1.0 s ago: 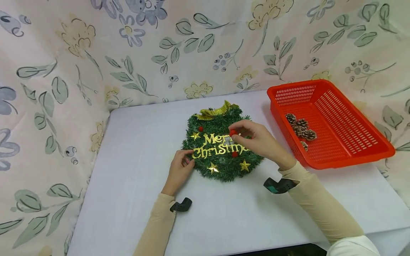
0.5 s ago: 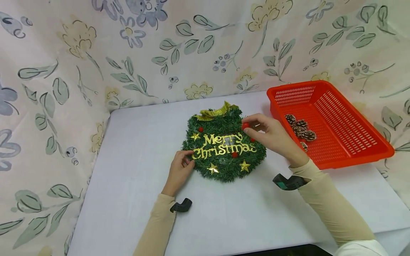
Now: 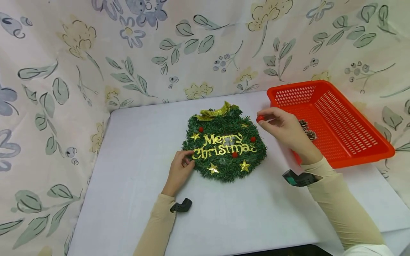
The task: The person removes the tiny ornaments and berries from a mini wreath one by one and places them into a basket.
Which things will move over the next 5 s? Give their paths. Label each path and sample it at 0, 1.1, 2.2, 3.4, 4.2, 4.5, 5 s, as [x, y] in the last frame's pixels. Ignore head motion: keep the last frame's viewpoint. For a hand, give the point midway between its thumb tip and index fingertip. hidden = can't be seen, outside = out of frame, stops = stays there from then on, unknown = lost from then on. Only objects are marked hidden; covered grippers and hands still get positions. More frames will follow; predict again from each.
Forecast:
small red berry ball: [260, 119] [295, 109] [318, 110] [329, 120] [333, 113] [331, 110] [323, 115]
right hand: [259, 120] [293, 109] [317, 108] [330, 118] [333, 113] [332, 109] [324, 114]

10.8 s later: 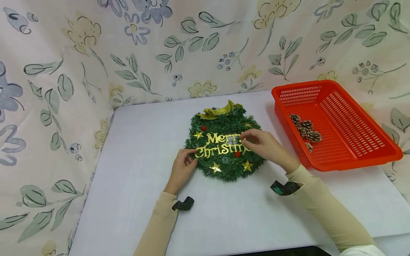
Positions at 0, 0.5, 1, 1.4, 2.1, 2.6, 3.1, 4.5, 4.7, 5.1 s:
small red berry ball: [238, 154] [238, 154] [238, 154] [238, 154] [237, 153] [238, 153] [239, 148] [251, 133] [256, 128] [267, 120]
right hand: [241, 141] [239, 146] [239, 149] [238, 151] [236, 155] [236, 156] [237, 150] [249, 134] [255, 129] [266, 121]

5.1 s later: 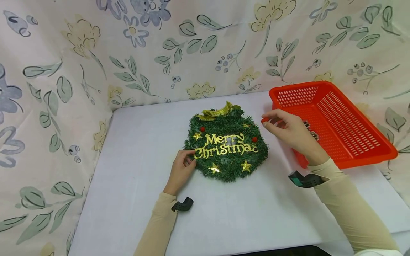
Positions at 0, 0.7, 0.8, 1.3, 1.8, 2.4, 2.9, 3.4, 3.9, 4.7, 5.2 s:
small red berry ball: [265, 120] [284, 111] [289, 109] [304, 106] [315, 107] [324, 113] [323, 118] [323, 122] [323, 127] hidden hidden
right hand: [263, 121] [283, 111] [288, 110] [303, 106] [313, 106] [324, 112] unknown

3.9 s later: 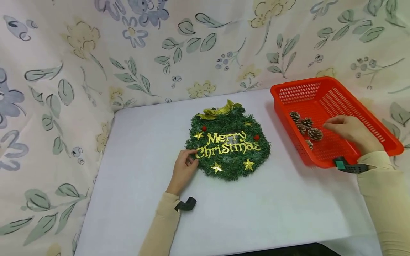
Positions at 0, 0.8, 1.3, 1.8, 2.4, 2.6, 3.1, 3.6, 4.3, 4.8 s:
small red berry ball: [326, 124] hidden hidden hidden hidden hidden [326, 147] stops
right hand: [329, 123] [313, 100] [299, 94] [281, 94] [262, 105] [260, 109] [257, 116] [258, 122] [257, 132] [255, 138]

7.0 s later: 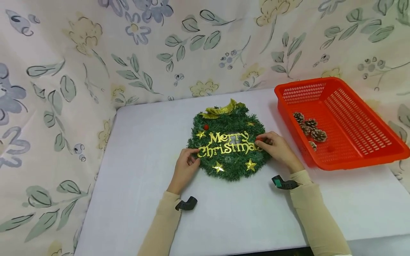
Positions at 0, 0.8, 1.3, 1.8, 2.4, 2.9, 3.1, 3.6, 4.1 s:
small red berry ball: [259, 139] [261, 134] [264, 132] [266, 130] [274, 125] [282, 121] [285, 119] [297, 112] [303, 107]
right hand: [257, 141] [259, 135] [262, 134] [265, 131] [274, 126] [280, 122] [284, 120] [297, 114] [302, 110]

